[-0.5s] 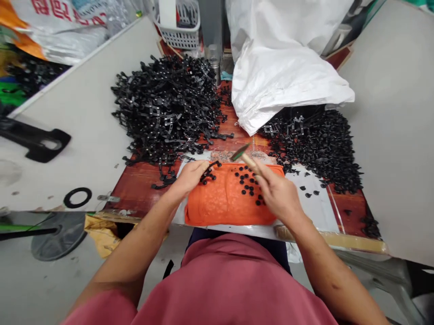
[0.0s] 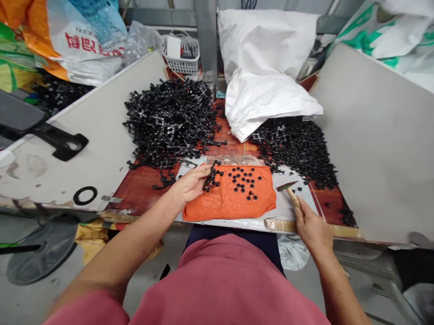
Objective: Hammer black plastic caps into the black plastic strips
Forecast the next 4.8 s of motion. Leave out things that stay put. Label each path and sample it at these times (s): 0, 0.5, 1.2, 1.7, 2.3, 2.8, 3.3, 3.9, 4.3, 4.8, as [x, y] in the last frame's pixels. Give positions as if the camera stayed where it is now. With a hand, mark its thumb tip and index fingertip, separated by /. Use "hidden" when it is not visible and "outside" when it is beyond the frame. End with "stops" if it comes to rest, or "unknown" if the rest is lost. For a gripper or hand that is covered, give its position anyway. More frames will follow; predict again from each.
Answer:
small hammer with wooden handle: [296, 201] [292, 199] [291, 204] [291, 205] [290, 203] [291, 204] [291, 204] [295, 200] [257, 180] [248, 176]
black plastic strip: hidden hidden hidden [267, 133] [226, 180] [227, 182] [225, 179] stops
left hand: [214, 174]/[214, 170] [196, 109]/[198, 109] [275, 129]/[274, 130] [271, 130]/[269, 128] [227, 171]/[226, 175] [225, 174]/[224, 179] [225, 170]/[224, 174] [225, 175]/[224, 175] stops
right hand: [295, 206]/[297, 197] [296, 206]/[293, 197] [295, 208]/[290, 198] [294, 208]/[290, 198] [292, 207]/[292, 199] [291, 208]/[292, 200] [291, 208]/[292, 200] [295, 204]/[295, 196] [262, 185]/[256, 173] [252, 180]/[247, 169]

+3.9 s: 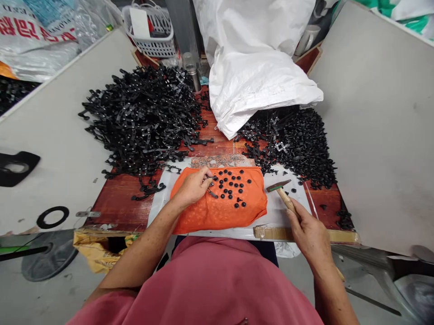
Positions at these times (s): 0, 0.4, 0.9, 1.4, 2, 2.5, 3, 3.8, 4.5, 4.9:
small hammer with wooden handle: [289, 204] [245, 186] [236, 182] [237, 182] [257, 184] [263, 191] [245, 183] [241, 187] [253, 193] [260, 199]
left hand: [211, 180]/[211, 180] [212, 180]/[211, 181] [212, 180]/[211, 180] [207, 183]/[214, 174] [211, 183]/[207, 186] [214, 183]/[211, 186] [217, 185]/[214, 186] [210, 180]/[215, 179] [204, 186]/[202, 188] [209, 188]/[207, 191]
right hand: [289, 210]/[289, 198] [251, 192]/[245, 178] [239, 186]/[235, 172] [239, 186]/[233, 172] [260, 190]/[255, 175] [267, 198]/[262, 182] [247, 192]/[243, 176] [243, 193]/[237, 177] [259, 201]/[253, 184] [263, 206]/[258, 190]

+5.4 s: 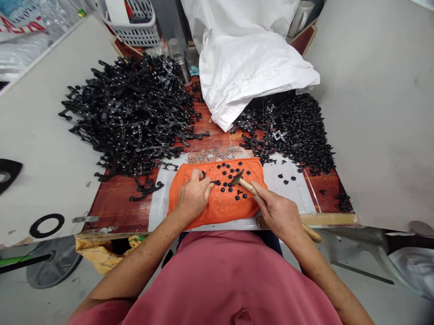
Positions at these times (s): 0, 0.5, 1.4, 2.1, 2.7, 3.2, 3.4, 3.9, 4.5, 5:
small hammer with wooden handle: [254, 190] [237, 188] [242, 189] [238, 193] [284, 191] stops
black plastic strip: hidden hidden hidden hidden hidden [246, 128] [223, 150] [215, 191] stops
left hand: [210, 184]/[207, 187] [211, 185]/[208, 189] [148, 138]/[120, 105] [170, 166]/[166, 154] [253, 143]/[258, 146] [253, 129]/[250, 128] [226, 151]/[226, 151] [215, 188]/[210, 198] stops
right hand: [258, 197]/[252, 182] [245, 195]/[236, 180] [241, 191]/[246, 194] [240, 192]/[241, 194] [283, 198]/[281, 200] [281, 198]/[281, 204] stops

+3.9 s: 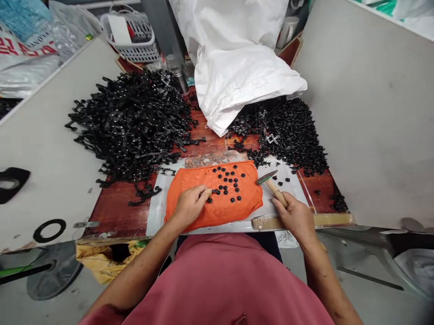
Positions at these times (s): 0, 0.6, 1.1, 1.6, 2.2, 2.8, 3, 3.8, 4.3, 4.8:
black plastic strip: [210, 194] [211, 195] [211, 196] [210, 195] [199, 190] [203, 198] [207, 195] [206, 195] [210, 199] [213, 199]
left hand: [210, 190]/[206, 201] [210, 191]/[206, 201] [210, 192]/[208, 202] [212, 193]/[208, 202] [201, 181]/[199, 189] [211, 192]/[204, 198] [215, 189]/[208, 194] [211, 188]/[205, 197] [210, 192]/[207, 202] [211, 194]/[210, 200]

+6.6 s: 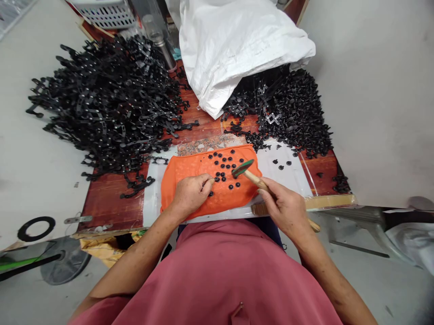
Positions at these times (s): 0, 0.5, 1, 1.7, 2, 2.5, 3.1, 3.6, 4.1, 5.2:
small hammer with wooden handle: [260, 183] [240, 182] [237, 183] [239, 183] [251, 181] [269, 184] [274, 186] [273, 187] [272, 187] [247, 174]
black plastic strip: [212, 188] [212, 188] [212, 188] [218, 192] [222, 184] [207, 190] [201, 184] [211, 187] stops
left hand: [211, 181]/[211, 187] [209, 183]/[208, 190] [209, 183]/[208, 190] [223, 196]/[220, 184] [209, 180]/[208, 170] [205, 178]/[200, 191] [204, 179]/[198, 186] [211, 177]/[206, 189] stops
right hand: [261, 190]/[257, 179] [245, 188]/[239, 174] [245, 188]/[237, 174] [232, 192]/[232, 189] [235, 188]/[240, 189] [261, 189]/[261, 188] [268, 192]/[267, 188] [267, 192]/[265, 189] [267, 192]/[265, 190] [250, 184]/[244, 166]

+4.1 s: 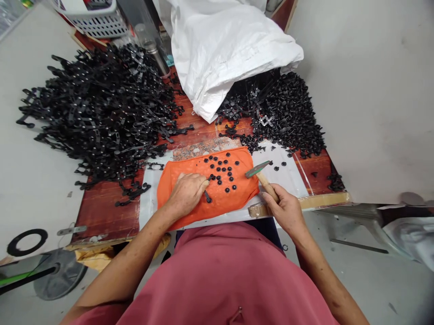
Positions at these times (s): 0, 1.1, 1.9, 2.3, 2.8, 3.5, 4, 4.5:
small hammer with wooden handle: [269, 189] [242, 177] [236, 177] [259, 185] [259, 189] [255, 190] [251, 189] [247, 184]
left hand: [207, 182]/[203, 193] [210, 181]/[204, 191] [207, 181]/[203, 191] [211, 185]/[205, 196] [214, 186]/[207, 197] stops
right hand: [263, 194]/[262, 191] [246, 187]/[239, 169] [240, 185]/[234, 167] [261, 192]/[258, 176] [262, 196]/[258, 180] [259, 197]/[254, 181] [254, 196]/[248, 181] [251, 192]/[244, 176]

